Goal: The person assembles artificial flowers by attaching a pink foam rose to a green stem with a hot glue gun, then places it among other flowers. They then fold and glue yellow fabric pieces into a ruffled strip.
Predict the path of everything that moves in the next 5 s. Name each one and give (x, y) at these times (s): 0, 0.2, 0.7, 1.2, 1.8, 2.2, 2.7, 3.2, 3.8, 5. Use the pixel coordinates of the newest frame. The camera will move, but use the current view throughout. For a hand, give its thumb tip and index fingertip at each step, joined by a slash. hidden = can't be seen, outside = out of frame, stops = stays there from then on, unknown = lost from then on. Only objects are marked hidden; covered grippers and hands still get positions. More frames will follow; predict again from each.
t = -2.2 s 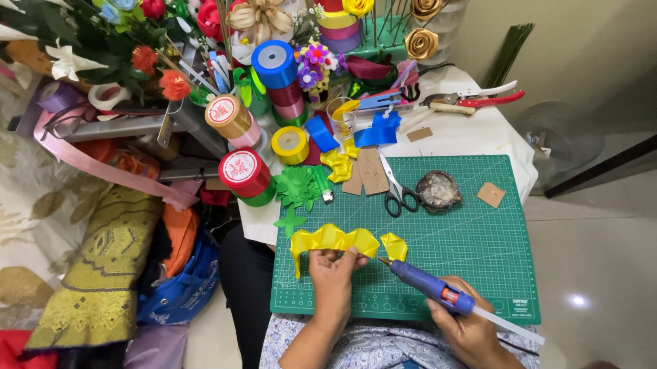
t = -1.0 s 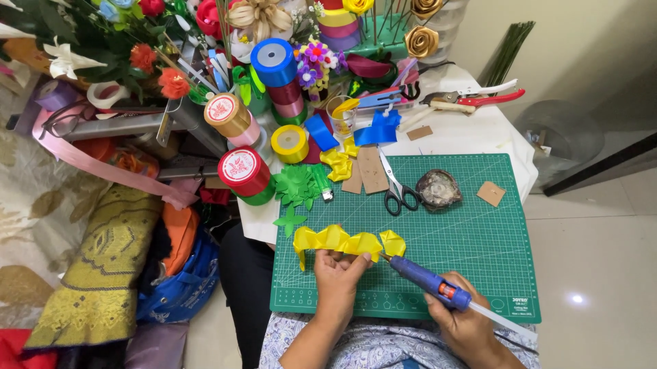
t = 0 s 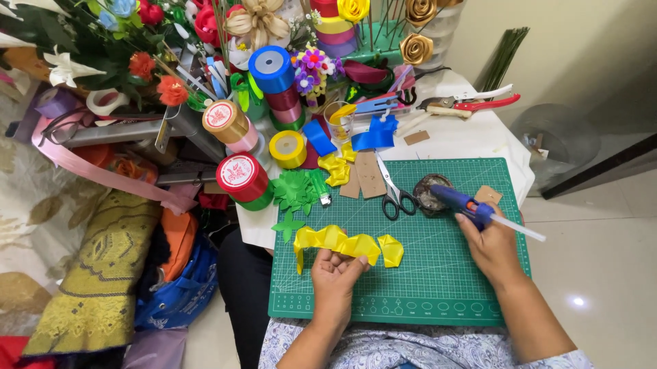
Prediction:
blue hot glue gun: (464, 205) (464, 204) (465, 205) (465, 205) (465, 205) (465, 205) (465, 205) (465, 205) (467, 202) (433, 290)
folded yellow ribbon petal: (390, 250) (390, 250) (391, 248) (387, 274) (383, 265) (381, 267) (381, 266) (383, 264) (372, 254) hidden
left hand: (364, 258)/(347, 235) (362, 258)/(341, 233) (359, 255)/(337, 232) (357, 255)/(335, 232) (363, 259)/(341, 233) (370, 263)/(340, 232) (373, 264)/(342, 234) (381, 271)/(358, 237) (369, 263)/(350, 249) (368, 255)/(347, 238)
right hand: (461, 215)/(470, 216) (467, 226)/(493, 195) (390, 249)/(400, 240) (391, 266)/(389, 262) (386, 258)/(388, 254) (387, 260)/(384, 257) (376, 261)/(375, 261) (374, 257)/(372, 258) (467, 229)/(498, 207) (425, 301)/(428, 296)

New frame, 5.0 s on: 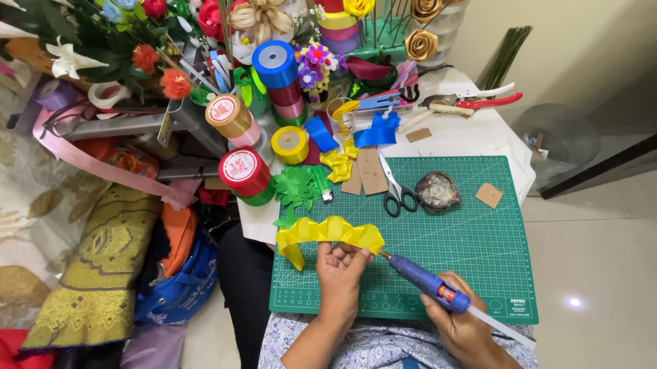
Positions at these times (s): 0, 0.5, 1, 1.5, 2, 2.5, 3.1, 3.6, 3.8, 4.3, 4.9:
blue hot glue gun: (432, 286) (432, 285) (471, 216) (468, 202) stops
ruffled yellow ribbon strip: (328, 231) (326, 231) (320, 234) (313, 237) (312, 240) (313, 241) (321, 239) (317, 248) (315, 248) (314, 253) (316, 254)
folded yellow ribbon petal: hidden hidden hidden hidden hidden hidden hidden (391, 245) (389, 244) (408, 248) (399, 258)
bunch of yellow ribbon petals: (339, 162) (339, 162) (339, 162) (339, 162) (334, 162) (357, 181) (402, 219) stops
left hand: (368, 251)/(347, 234) (365, 250)/(345, 233) (354, 253)/(336, 239) (354, 251)/(339, 238) (353, 257)/(345, 248) (353, 257)/(347, 250) (364, 261)/(354, 241) (365, 258)/(366, 257) (362, 256)/(362, 252) (362, 258)/(360, 251) (367, 256)/(367, 253)
right hand: (424, 297)/(427, 292) (424, 297)/(428, 294) (464, 225)/(476, 217) (577, 274)/(568, 266) (342, 183)/(326, 153) (369, 199)/(361, 191) (377, 249)/(374, 255) (404, 238)/(397, 233) (391, 255)/(388, 231) (403, 252)/(407, 231) (389, 259)/(396, 250)

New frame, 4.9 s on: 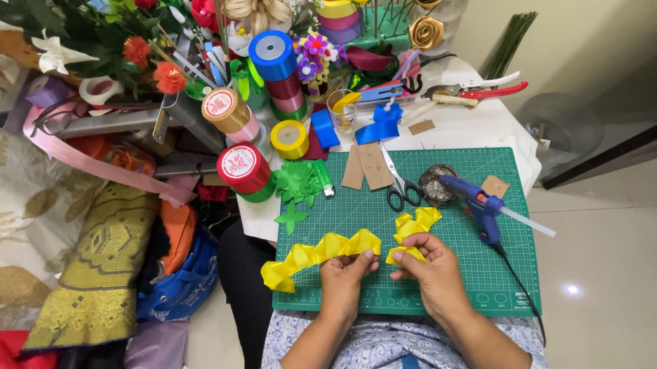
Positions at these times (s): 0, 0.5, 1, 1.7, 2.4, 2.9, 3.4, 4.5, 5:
blue hot glue gun: (475, 197) (475, 197) (475, 197) (475, 197) (475, 197) (475, 197) (475, 195) (436, 288) (436, 290)
ruffled yellow ribbon strip: (320, 251) (324, 249) (328, 262) (327, 258) (325, 248) (325, 240) (320, 234) (320, 229) (320, 227)
folded yellow ribbon petal: (404, 254) (399, 255) (399, 254) (397, 254) (394, 265) (390, 260) (384, 251) hidden hidden
left hand: (372, 252)/(371, 249) (375, 254)/(374, 248) (373, 254)/(373, 247) (374, 254)/(367, 245) (382, 260)/(378, 253) (381, 263)/(365, 255) (375, 256)/(359, 248) (373, 250)/(361, 238) (376, 254)/(360, 238)
right hand: (395, 255)/(402, 246) (388, 253)/(400, 244) (386, 252)/(399, 243) (385, 253)/(396, 245) (382, 254)/(387, 242) (393, 262)/(403, 231) (465, 217)/(472, 208) (432, 302)/(435, 293) (432, 303)/(434, 298)

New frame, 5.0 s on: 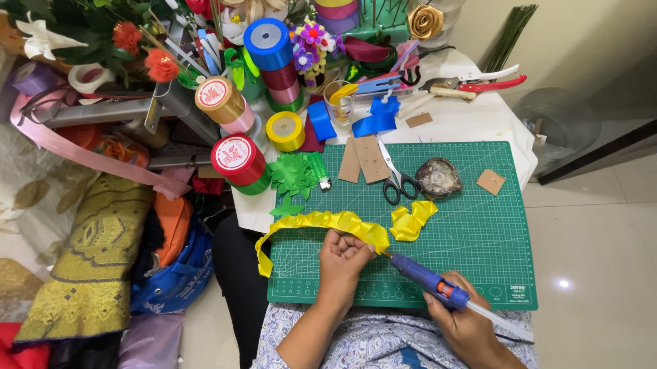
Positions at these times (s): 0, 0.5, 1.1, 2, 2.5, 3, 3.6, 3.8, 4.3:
blue hot glue gun: (432, 283) (435, 281) (470, 238) (478, 187) stops
folded yellow ribbon petal: hidden hidden hidden (406, 225) (418, 234) (426, 252) (405, 250) (402, 253) (397, 247)
left hand: (372, 247)/(356, 232) (372, 247)/(357, 229) (368, 244)/(353, 230) (369, 243)/(366, 242) (362, 239)/(358, 237) (369, 244)/(366, 239) stops
right hand: (428, 296)/(429, 291) (429, 293)/(434, 293) (460, 253)/(469, 241) (417, 238)/(411, 223) (412, 252)/(424, 256) (421, 262)/(419, 236) (399, 261)/(398, 242) (393, 256)/(398, 251) (388, 250)/(394, 247)

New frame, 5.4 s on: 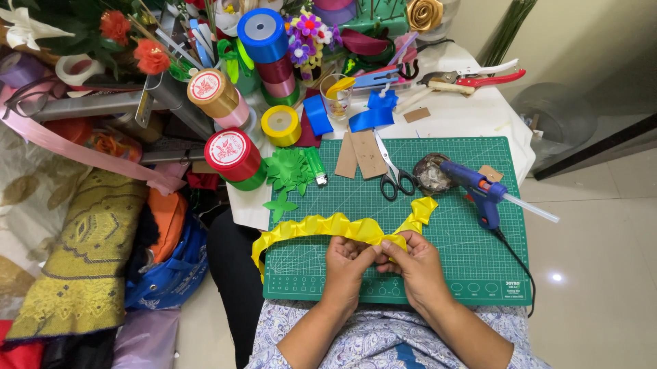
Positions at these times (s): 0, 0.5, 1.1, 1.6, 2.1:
folded yellow ribbon petal: (393, 243) (390, 247) (395, 245) (389, 246) (378, 234)
left hand: (379, 247)/(361, 233) (376, 247)/(351, 221) (383, 253)/(363, 240) (382, 251)/(366, 241) (373, 241)/(372, 238)
right hand: (383, 244)/(388, 243) (380, 246)/(380, 241) (385, 241)/(386, 237) (411, 252)/(411, 233) (464, 200)/(483, 193)

